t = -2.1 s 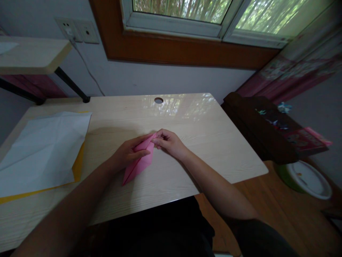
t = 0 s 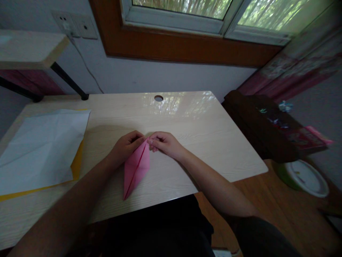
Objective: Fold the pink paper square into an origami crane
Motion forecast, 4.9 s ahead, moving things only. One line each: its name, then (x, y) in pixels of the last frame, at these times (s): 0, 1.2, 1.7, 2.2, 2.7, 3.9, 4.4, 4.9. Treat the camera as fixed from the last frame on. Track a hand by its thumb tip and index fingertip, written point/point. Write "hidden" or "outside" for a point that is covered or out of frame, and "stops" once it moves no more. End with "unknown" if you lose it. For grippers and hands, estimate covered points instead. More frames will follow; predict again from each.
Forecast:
folded pink origami paper: (137, 166) (139, 168) (142, 170) (141, 163) (143, 155) (156, 131) (157, 130) (152, 133)
left hand: (145, 138)/(144, 142) (148, 142)/(146, 146) (150, 144)/(150, 150) (153, 147)/(153, 147) (150, 149)/(152, 145) (142, 139)/(142, 131) (137, 135)/(138, 128) (137, 136)/(138, 133)
right hand: (148, 142)/(148, 144) (149, 140)/(149, 141) (149, 140)/(149, 142) (152, 135)/(154, 138) (157, 129)/(159, 133) (178, 117)/(178, 122) (178, 119)/(178, 123) (161, 136)/(158, 133)

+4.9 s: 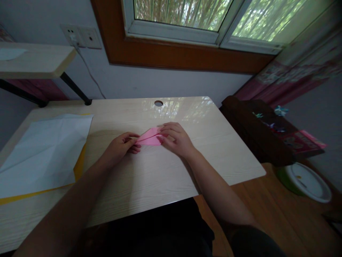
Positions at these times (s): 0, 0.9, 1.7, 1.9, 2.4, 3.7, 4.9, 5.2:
folded pink origami paper: (153, 136) (152, 142) (155, 140) (155, 140) (153, 140) (155, 141) (157, 143) (157, 143)
left hand: (138, 140)/(139, 137) (144, 148)/(144, 148) (140, 146)/(142, 145) (139, 146)/(141, 147) (142, 148)/(143, 149) (145, 153)/(147, 155) (156, 159)/(153, 157) (153, 155)/(151, 157)
right hand: (161, 140)/(159, 137) (159, 142)/(154, 141) (167, 133)/(166, 132) (168, 133)/(166, 133) (159, 144)/(156, 144) (162, 143)/(160, 144) (161, 147)/(161, 146) (160, 144)/(161, 144)

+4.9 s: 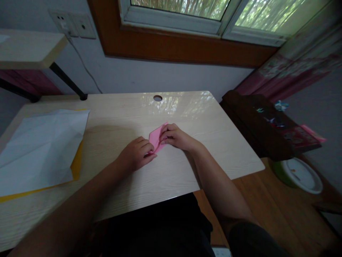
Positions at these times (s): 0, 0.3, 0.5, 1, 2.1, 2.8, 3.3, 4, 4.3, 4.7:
left hand: (155, 156)/(152, 153) (152, 151)/(150, 153) (152, 151)/(150, 153) (152, 152)/(158, 149) (152, 154)/(152, 153) (148, 150)/(146, 154) (148, 150)/(155, 144) (149, 151)/(155, 149) (149, 152)/(155, 148) (147, 150)/(153, 146)
right hand: (161, 143)/(160, 142) (159, 140)/(161, 140) (158, 138)/(162, 139) (157, 137)/(161, 138) (162, 143)/(162, 141) (158, 135)/(162, 137) (159, 136)/(161, 135) (159, 135)/(162, 136) (159, 135)/(163, 135) (157, 139)/(157, 138)

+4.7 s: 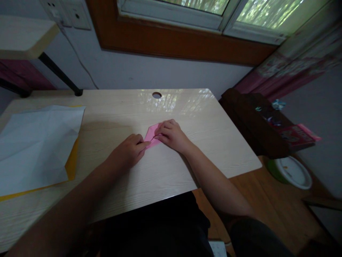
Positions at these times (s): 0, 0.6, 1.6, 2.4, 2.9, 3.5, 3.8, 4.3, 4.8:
left hand: (145, 148)/(152, 144) (138, 143)/(138, 146) (131, 146)/(133, 146) (140, 145)/(139, 146) (145, 147)/(150, 145) (145, 147)/(149, 144) (143, 147)/(147, 145) (148, 149)/(152, 147) (147, 156)/(154, 157)
right hand: (156, 137)/(155, 136) (152, 139)/(153, 139) (155, 140)/(156, 140) (155, 136)/(159, 136) (156, 134)/(158, 134) (161, 133)/(164, 136) (162, 133)/(164, 136) (162, 131)/(165, 132) (156, 138)/(160, 139)

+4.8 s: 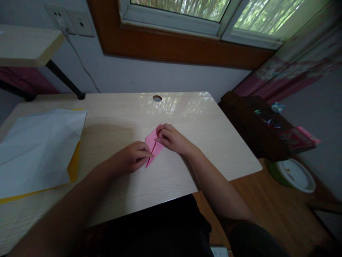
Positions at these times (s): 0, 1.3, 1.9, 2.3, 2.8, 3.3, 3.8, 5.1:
left hand: (148, 158)/(155, 159) (152, 159)/(158, 159) (147, 162)/(158, 162) (146, 165)/(158, 165) (147, 165)/(159, 164) (150, 163)/(159, 162) (152, 161)/(160, 159) (149, 160)/(162, 156)
right hand: (156, 141)/(160, 141) (162, 135)/(164, 136) (162, 135)/(164, 136) (162, 136)/(164, 136) (162, 138)/(164, 138) (166, 137)/(165, 141) (161, 139)/(163, 138) (162, 134)/(163, 134)

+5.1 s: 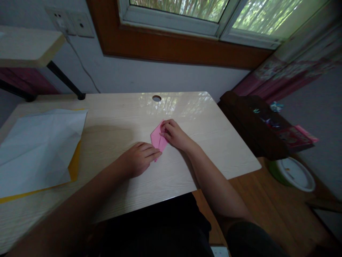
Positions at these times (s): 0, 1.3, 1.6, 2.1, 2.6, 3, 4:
folded pink origami paper: (159, 139) (155, 136) (149, 131) (150, 132) (150, 132) (149, 132) (146, 128)
left hand: (149, 159)/(162, 155) (151, 158)/(159, 148) (151, 154)/(157, 142) (148, 157)/(156, 151) (147, 161)/(156, 157) (147, 159)/(156, 154) (149, 157)/(157, 142)
right hand: (162, 133)/(163, 133) (164, 128)/(165, 124) (159, 135)/(156, 135) (161, 136)/(154, 135) (162, 136)/(154, 135) (163, 134)/(154, 132) (160, 134)/(152, 127)

